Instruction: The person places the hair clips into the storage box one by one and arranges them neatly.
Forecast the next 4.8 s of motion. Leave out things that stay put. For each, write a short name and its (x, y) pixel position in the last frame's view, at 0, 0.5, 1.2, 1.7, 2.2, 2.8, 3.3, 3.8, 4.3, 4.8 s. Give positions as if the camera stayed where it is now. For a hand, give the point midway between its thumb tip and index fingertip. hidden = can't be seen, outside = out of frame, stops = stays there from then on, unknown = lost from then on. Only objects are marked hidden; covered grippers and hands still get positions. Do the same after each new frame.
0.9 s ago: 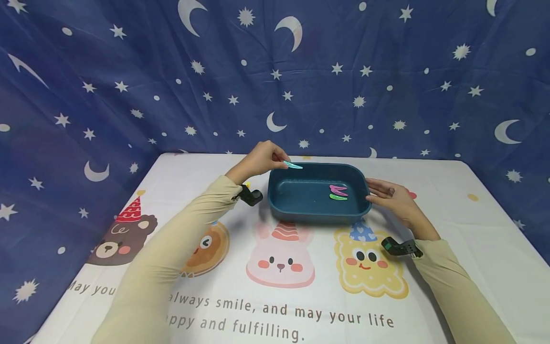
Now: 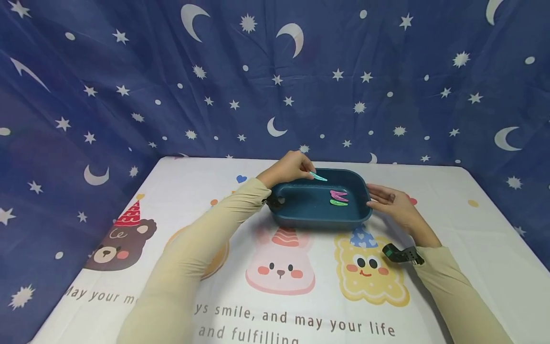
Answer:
light blue hair clip: (318, 177) (329, 185) (337, 194) (341, 202) (341, 205) stops
left hand: (313, 177) (323, 184) (332, 193) (336, 200) (336, 203) (334, 206) (332, 205) stops

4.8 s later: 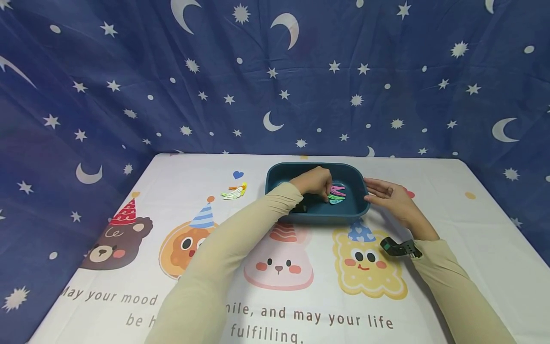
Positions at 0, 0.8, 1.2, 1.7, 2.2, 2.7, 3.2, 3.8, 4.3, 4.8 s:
left hand: (327, 198) (328, 197) (328, 196) (326, 193) (324, 183) (321, 177) (313, 170) (296, 168) (277, 169) (256, 175)

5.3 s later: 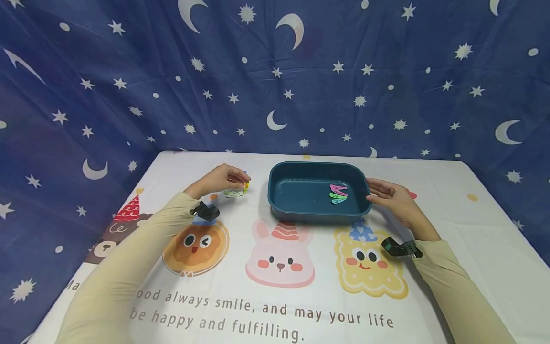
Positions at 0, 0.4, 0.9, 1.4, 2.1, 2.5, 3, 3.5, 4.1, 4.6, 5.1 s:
left hand: (246, 184) (243, 191) (235, 189) (229, 184) (235, 181) (231, 185) (230, 184) (228, 185) stops

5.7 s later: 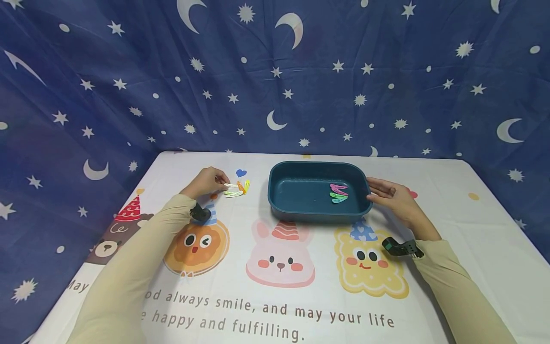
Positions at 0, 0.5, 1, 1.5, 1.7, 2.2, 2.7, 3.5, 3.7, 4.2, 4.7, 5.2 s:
white hair clip: (231, 186) (230, 185) (229, 184) (227, 182) (227, 181) (227, 173) (234, 168) (253, 165) (258, 163) (276, 164) (292, 165) (308, 171)
left hand: (227, 187) (226, 187) (225, 185) (222, 183) (221, 182) (220, 173) (228, 168) (247, 165) (252, 164) (269, 164) (286, 166) (302, 171)

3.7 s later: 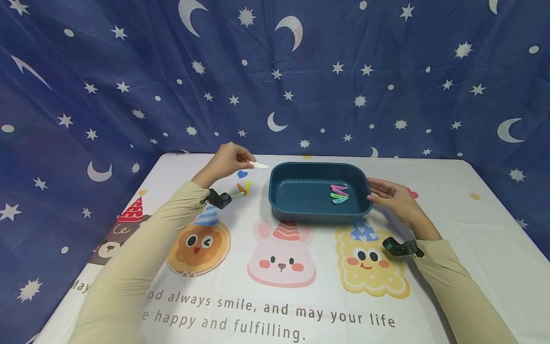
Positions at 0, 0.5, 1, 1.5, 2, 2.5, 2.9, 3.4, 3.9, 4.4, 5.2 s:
white hair clip: (259, 164) (276, 165) (293, 166) (309, 171) (323, 178) (336, 188) (339, 193) (339, 202) (336, 201) (342, 204) (343, 207)
left hand: (253, 165) (270, 165) (286, 166) (303, 172) (318, 178) (329, 186) (334, 193) (334, 198) (330, 197) (335, 201) (335, 205)

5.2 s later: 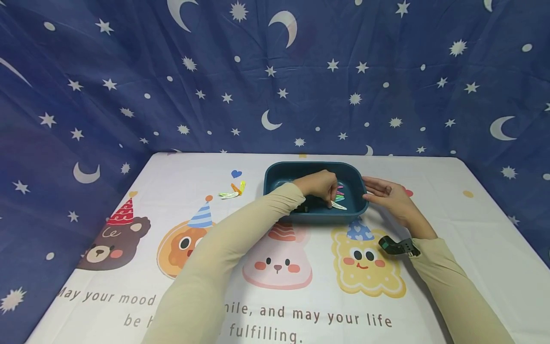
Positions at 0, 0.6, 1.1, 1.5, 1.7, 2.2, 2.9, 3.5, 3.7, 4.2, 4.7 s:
left hand: (330, 204) (328, 204) (321, 200) (316, 195) (314, 191) (304, 183) (276, 174) (248, 178) (241, 183) (234, 192) (235, 193)

